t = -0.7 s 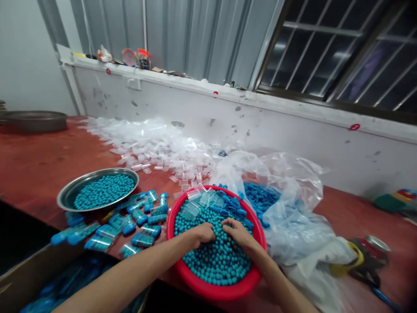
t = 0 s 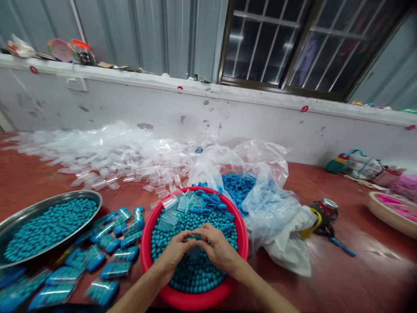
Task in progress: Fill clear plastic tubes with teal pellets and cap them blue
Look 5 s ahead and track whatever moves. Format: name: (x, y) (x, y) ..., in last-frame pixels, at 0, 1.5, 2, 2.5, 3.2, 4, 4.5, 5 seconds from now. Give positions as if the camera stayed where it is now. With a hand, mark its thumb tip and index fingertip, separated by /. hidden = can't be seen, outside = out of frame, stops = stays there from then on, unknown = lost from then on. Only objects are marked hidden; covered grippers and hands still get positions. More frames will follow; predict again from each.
clear pellet tube: (194, 242) hidden hidden hidden (195, 247) (197, 250) (205, 247) (204, 242)
blue plastic cap: hidden hidden hidden hidden (205, 236) (218, 249) hidden hidden

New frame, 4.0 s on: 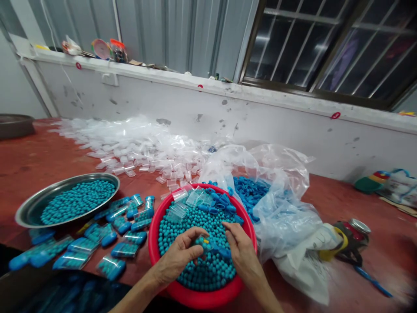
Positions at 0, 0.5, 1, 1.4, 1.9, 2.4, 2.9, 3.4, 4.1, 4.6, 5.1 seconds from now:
clear pellet tube: (201, 248) (208, 246) (208, 240) (206, 242) (205, 236) (205, 230) (197, 234) (195, 235) (188, 236) (191, 230) (194, 232)
blue plastic cap: (222, 251) hidden hidden hidden hidden hidden hidden hidden (223, 240) stops
small yellow piece: (205, 241) (206, 239) (207, 236) (208, 235) (214, 239) (219, 243) (208, 237) hidden hidden hidden hidden
left hand: (205, 249)/(208, 237) (200, 246)/(216, 240) (203, 242)/(215, 239) (203, 242)/(212, 240) (207, 243)/(218, 241) (206, 234)/(207, 226) (200, 229)/(197, 224) (198, 227)/(196, 223) (194, 224)/(192, 220) (198, 227)/(193, 220) (201, 226)/(197, 218)
right hand: (224, 234)/(218, 226) (208, 240)/(207, 237) (209, 236)/(205, 234) (210, 246)/(205, 234) (215, 222)/(210, 224) (218, 237)/(216, 229) (213, 229)/(210, 227) (209, 243)/(208, 229) (201, 254)/(198, 261) (261, 261)/(257, 261) (287, 248)/(281, 242)

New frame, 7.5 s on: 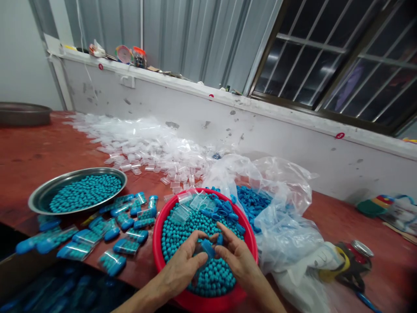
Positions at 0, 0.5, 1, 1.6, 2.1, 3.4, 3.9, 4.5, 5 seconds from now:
clear pellet tube: (204, 255) (204, 251) (155, 223) (105, 238) stops
blue plastic cap: (208, 248) (206, 242) (159, 213) hidden hidden hidden hidden hidden hidden
clear pellet tube: hidden hidden hidden (185, 215) (185, 217) (196, 248) (195, 251) (198, 237) (200, 246)
left hand: (209, 253)/(211, 240) (210, 248)/(213, 237) (161, 216)/(160, 206) (175, 223)/(181, 212) (171, 221)/(178, 215) (203, 240)/(202, 241) (204, 239)/(201, 241) (203, 234)/(202, 233) (205, 241)/(205, 236)
right hand: (214, 250)/(212, 227) (197, 269)/(206, 232) (197, 254)/(197, 230) (191, 217)/(187, 211) (192, 226)/(186, 217) (204, 251)/(200, 240) (216, 243)/(217, 237) (216, 241)/(209, 232) (211, 234)/(206, 234)

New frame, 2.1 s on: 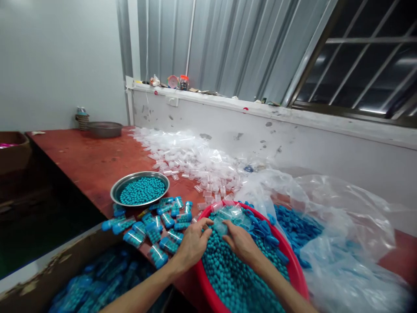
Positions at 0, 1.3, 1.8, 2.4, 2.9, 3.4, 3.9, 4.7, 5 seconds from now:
clear pellet tube: (220, 227) (232, 263) (230, 266) (233, 252) (236, 263) (236, 259) (236, 262) (235, 257) (214, 253)
blue plastic cap: hidden hidden hidden (247, 253) (246, 254) (242, 254) (241, 254) (235, 249) (213, 246)
left hand: (210, 228)/(216, 224) (242, 257)/(240, 258) (242, 256)/(237, 257) (241, 250)/(239, 248) (242, 258)/(242, 253) (242, 261)/(243, 245) (245, 259)/(244, 251) (245, 256)/(246, 249) unknown
right hand: (227, 238)/(221, 228) (242, 269)/(238, 256) (254, 264)/(253, 257) (254, 261)/(246, 250) (250, 252)/(243, 250) (249, 257)/(242, 262) (253, 263)/(249, 249) (226, 278)/(236, 244) (223, 270)/(225, 235)

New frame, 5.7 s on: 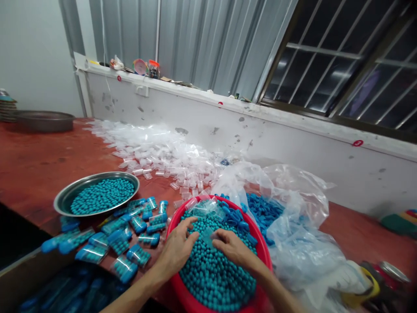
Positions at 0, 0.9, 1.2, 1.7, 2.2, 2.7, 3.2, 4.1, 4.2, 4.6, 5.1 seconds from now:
clear pellet tube: (208, 237) (207, 247) (202, 247) (207, 254) (212, 262) (209, 254) (209, 254) (215, 260) stops
blue plastic cap: hidden hidden hidden hidden hidden (225, 239) (223, 235) (220, 253) (219, 251) (222, 252) (218, 250)
left hand: (196, 231)/(197, 219) (215, 239)/(213, 241) (207, 247)/(208, 244) (221, 246)/(214, 249) (223, 253)/(221, 250) (218, 244)/(216, 242) (219, 247)/(216, 245) (224, 259)/(226, 248) (223, 257)/(225, 248) stops
right hand: (216, 242)/(214, 246) (209, 252)/(206, 247) (227, 249)/(224, 243) (226, 248)/(220, 247) (231, 250)/(224, 247) (234, 238)/(227, 233) (227, 238)/(225, 240) (226, 258)/(235, 275) (227, 257)/(229, 270) (229, 244)/(227, 237) (207, 283)/(214, 242)

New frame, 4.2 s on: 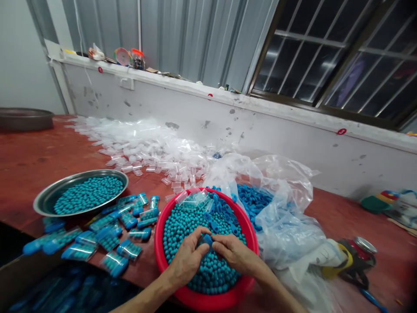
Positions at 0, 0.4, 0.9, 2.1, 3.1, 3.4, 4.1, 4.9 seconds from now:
clear pellet tube: (204, 248) (205, 248) (204, 248) (123, 223) stops
left hand: (211, 245)/(213, 237) (211, 244)/(211, 236) (210, 244)/(213, 235) (176, 225)/(182, 218) (207, 239)/(202, 242) (205, 240)/(209, 239) (208, 236)/(205, 237) (205, 237)/(202, 235)
right hand: (214, 245)/(216, 256) (216, 232)/(215, 227) (196, 270)/(203, 232) (196, 224)/(192, 213) (217, 252)/(212, 247) (214, 247)/(210, 247) (215, 230)/(213, 227) (217, 232)/(210, 230)

